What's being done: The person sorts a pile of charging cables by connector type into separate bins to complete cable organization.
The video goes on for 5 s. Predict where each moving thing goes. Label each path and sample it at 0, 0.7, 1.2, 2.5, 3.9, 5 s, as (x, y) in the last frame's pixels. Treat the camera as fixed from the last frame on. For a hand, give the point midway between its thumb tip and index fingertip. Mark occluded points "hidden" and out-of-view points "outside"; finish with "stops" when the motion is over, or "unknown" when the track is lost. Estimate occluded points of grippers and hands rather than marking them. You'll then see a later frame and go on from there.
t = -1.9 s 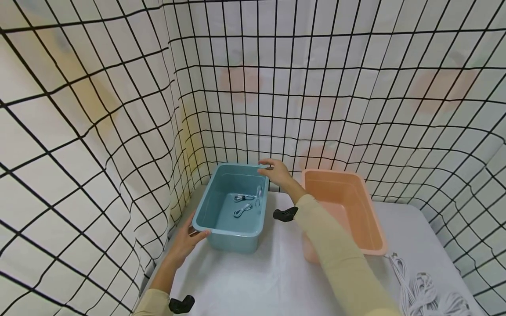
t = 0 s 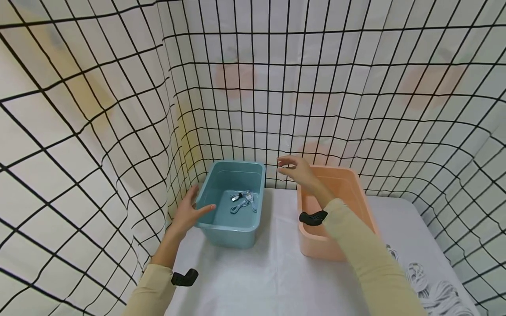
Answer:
left hand: (209, 194) (232, 190) (251, 190) (303, 208) (311, 219) (311, 219)
right hand: (282, 164) (299, 165) (319, 170) (357, 183) (403, 219) (401, 267)

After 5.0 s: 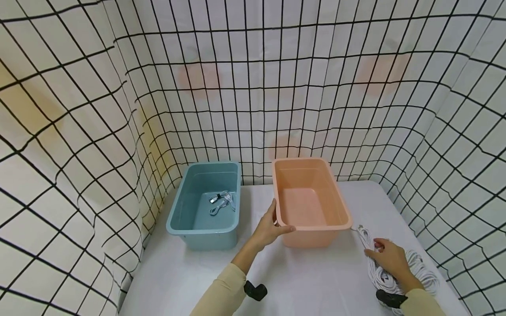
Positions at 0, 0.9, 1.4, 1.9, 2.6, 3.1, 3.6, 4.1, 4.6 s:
white cable bundle: (372, 256) (370, 252) (371, 235) (375, 227) (375, 207) (358, 190) (337, 182) (321, 177) (290, 208)
right hand: (373, 243) (370, 235) (372, 220) (372, 210) (371, 191) (354, 176) (335, 168) (318, 165) (307, 165)

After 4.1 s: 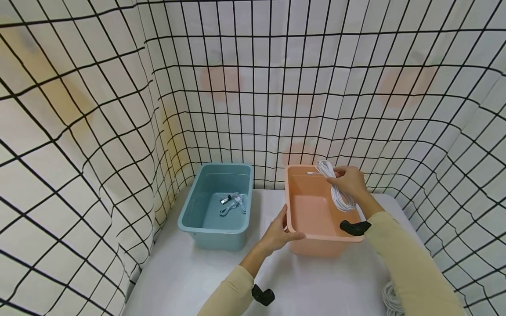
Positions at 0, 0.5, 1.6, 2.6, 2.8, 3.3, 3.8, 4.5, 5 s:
white cable bundle: (336, 186) (303, 215) stops
right hand: (333, 174) (322, 172) (333, 180) (362, 193) (367, 197) (382, 210) (390, 226) (403, 255) (402, 275)

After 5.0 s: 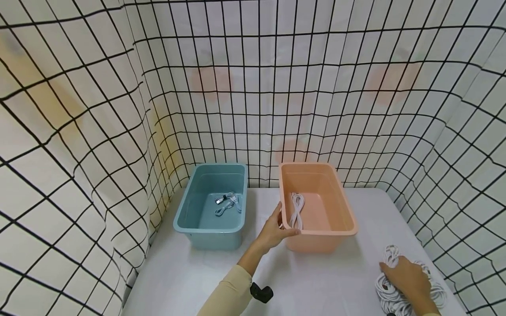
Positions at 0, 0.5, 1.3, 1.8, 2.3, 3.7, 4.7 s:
white cable bundle: (395, 268) (395, 266) (392, 257) (392, 242) (392, 224) (356, 196) (308, 210)
right hand: (394, 266) (395, 256) (393, 241) (393, 229) (394, 211) (356, 183) (328, 170)

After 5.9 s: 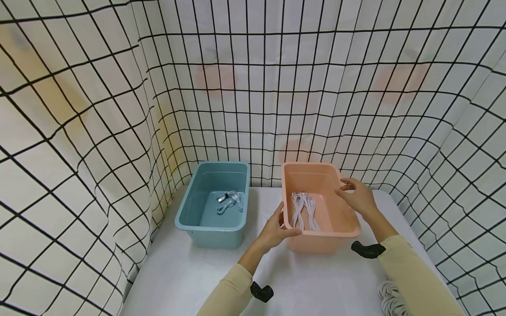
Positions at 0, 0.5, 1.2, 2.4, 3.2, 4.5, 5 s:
long white cable bundle: hidden hidden hidden (401, 290) (399, 290) (395, 248) (398, 233)
right hand: (340, 184) (351, 188) (380, 207) (396, 266) (387, 275) (385, 235) (384, 217)

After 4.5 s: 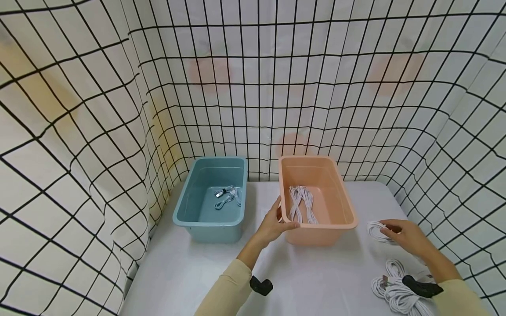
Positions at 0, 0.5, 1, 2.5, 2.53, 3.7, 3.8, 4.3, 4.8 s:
long white cable bundle: (391, 239) (395, 224) (383, 205) (318, 178) (318, 177) (291, 201) stops
right hand: (382, 227) (381, 209) (368, 189) (313, 157) (313, 157) (320, 165) (322, 166) (336, 175) (353, 190)

